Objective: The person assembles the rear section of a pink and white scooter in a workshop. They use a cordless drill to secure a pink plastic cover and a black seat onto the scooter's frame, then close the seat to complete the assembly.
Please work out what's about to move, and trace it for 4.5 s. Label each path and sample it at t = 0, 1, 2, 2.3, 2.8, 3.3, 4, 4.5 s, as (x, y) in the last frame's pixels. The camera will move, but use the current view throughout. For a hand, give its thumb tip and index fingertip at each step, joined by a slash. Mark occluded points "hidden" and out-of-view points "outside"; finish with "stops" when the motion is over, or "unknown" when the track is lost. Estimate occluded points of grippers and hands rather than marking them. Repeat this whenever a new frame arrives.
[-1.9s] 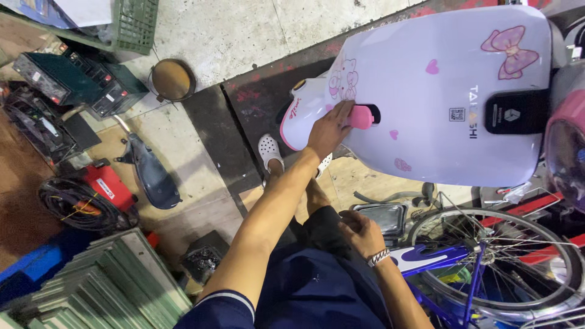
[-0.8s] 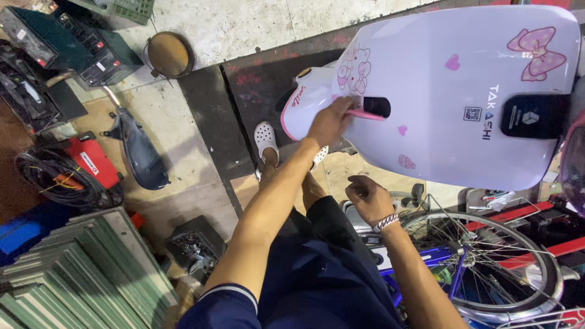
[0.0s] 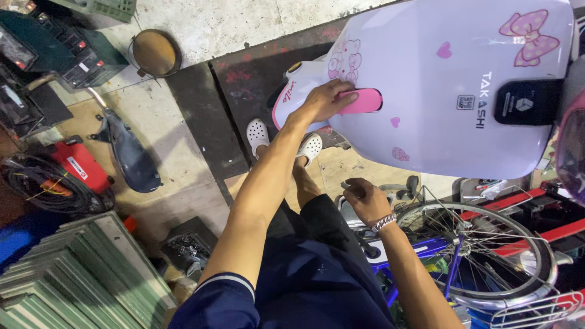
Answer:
small pink plastic cover: (360, 101) (337, 104) (338, 82) outside hidden hidden hidden hidden
left hand: (355, 98)/(353, 88) (328, 106)/(321, 100) (328, 69)/(311, 58) (358, 101)/(353, 90) (503, 177)/(490, 177) outside outside outside
right hand: (347, 194)/(349, 183) (359, 144)/(348, 110) (342, 146)/(350, 105) (355, 150)/(373, 131) (483, 200)/(479, 186) outside outside outside

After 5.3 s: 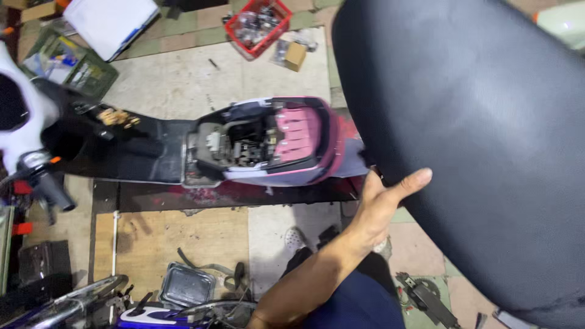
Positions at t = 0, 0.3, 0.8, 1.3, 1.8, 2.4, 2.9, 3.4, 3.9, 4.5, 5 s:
black scooter seat with attached storage tub: (475, 146) (343, 100) (192, 101) (190, 97) (183, 79) (154, 103) (150, 83) (150, 74) (159, 72) (158, 70) (148, 72)
left hand: (425, 179)/(413, 150) (225, 139)/(242, 125) (140, 137)/(162, 131) (160, 127)/(174, 125) (259, 114)/(259, 101) (250, 90)/(247, 88) (230, 79)/(228, 78) (226, 73)/(229, 70) (225, 72)/(226, 71) (228, 82)/(232, 73) (238, 98)/(243, 88)
right hand: (539, 268)/(543, 244) (407, 172)/(414, 129) (218, 67)/(222, 65) (206, 74)/(213, 75) (118, 26)/(142, 40) (245, 104)/(259, 103) (239, 115)/(261, 117) (233, 110)/(256, 112) (234, 109)/(256, 109) (236, 118)/(255, 116) (297, 171)/(301, 179)

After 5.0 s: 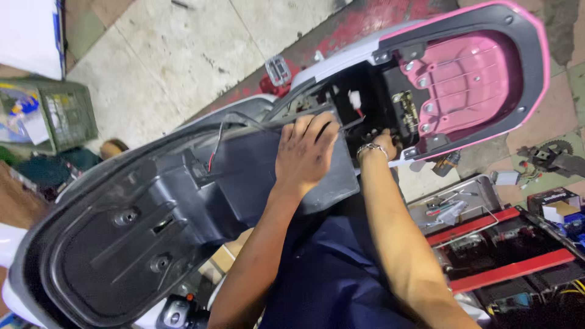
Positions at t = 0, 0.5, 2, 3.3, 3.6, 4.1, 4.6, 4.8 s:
black scooter seat with attached storage tub: (183, 203) (184, 211) (197, 216) (206, 214) stops
left hand: (334, 139)/(338, 125) (339, 139)/(339, 128) (381, 154)/(381, 141) (395, 129)/(379, 138) (393, 118)/(382, 114) (387, 128)/(387, 123) (394, 125)/(385, 123) (395, 124)/(386, 123)
right hand: (385, 128)/(393, 134) (394, 124)/(390, 122) (388, 124)/(393, 121) (398, 132)/(390, 121) (403, 124)/(402, 121) (397, 125)/(396, 125) (404, 129)/(408, 126) (407, 134)/(406, 128)

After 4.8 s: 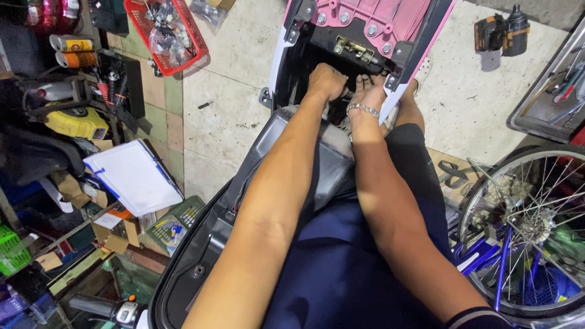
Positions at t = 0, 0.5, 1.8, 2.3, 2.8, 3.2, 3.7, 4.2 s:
left hand: (346, 77)/(341, 82) (354, 73)/(358, 80) (354, 83)/(356, 86) (355, 92)/(357, 93) (356, 85)/(356, 87) (351, 86)/(347, 91) (353, 92)/(354, 98) (345, 98)/(348, 101)
right hand: (380, 75)/(379, 71) (364, 76)/(368, 69) (364, 85)/(357, 85) (358, 87)/(355, 82) (357, 84)/(348, 79) (357, 86)/(356, 83) (359, 92)/(357, 90) (353, 92)/(351, 89)

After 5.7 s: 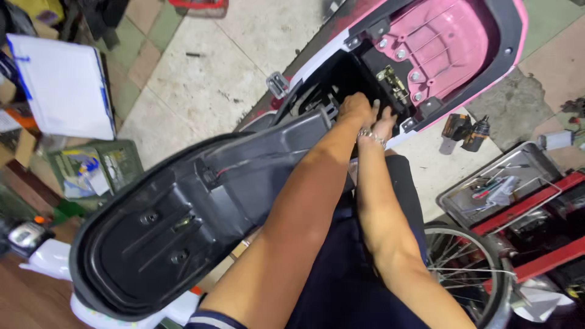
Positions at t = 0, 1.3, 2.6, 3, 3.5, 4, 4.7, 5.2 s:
black scooter seat with attached storage tub: (206, 206) (206, 206) (206, 206) (206, 206) (206, 206) (206, 206) (200, 200) (251, 143)
left hand: (377, 105)/(362, 107) (372, 103)/(372, 103) (374, 120)/(370, 110) (376, 119)/(371, 111) (375, 118)/(369, 115) (378, 115)/(374, 111) (125, 276)/outside (270, 221)/(208, 225)
right hand: (388, 111)/(389, 109) (396, 106)/(390, 104) (382, 117)/(375, 115) (386, 117)/(378, 113) (383, 117)/(377, 116) (388, 112)/(374, 114) (329, 120)/(342, 104) (350, 96)/(346, 77)

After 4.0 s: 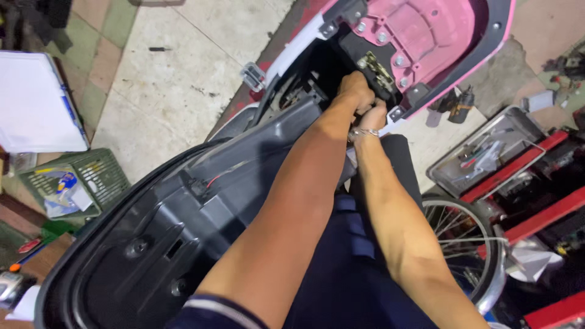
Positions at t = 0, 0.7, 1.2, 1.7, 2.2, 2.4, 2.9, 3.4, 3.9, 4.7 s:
black scooter seat with attached storage tub: (197, 221) (194, 212) (243, 144) (252, 98) (256, 102) (251, 92) (342, 45) (337, 36) (210, 178) (238, 207)
left hand: (369, 100)/(363, 96) (120, 319)/outside (293, 242)/(227, 265) (402, 114)/(379, 61) (400, 102)/(388, 38) (405, 95)/(386, 29) (496, 23)/outside (462, 58)/outside outside (303, 139)/(309, 147)
right hand: (377, 97)/(363, 100) (324, 112)/(333, 92) (338, 83)/(332, 63) (331, 65)/(324, 43) (337, 80)/(338, 74) (336, 93)/(339, 82) (339, 87)/(336, 72) (464, 44)/(463, 26) outside (264, 69)/(247, 61)

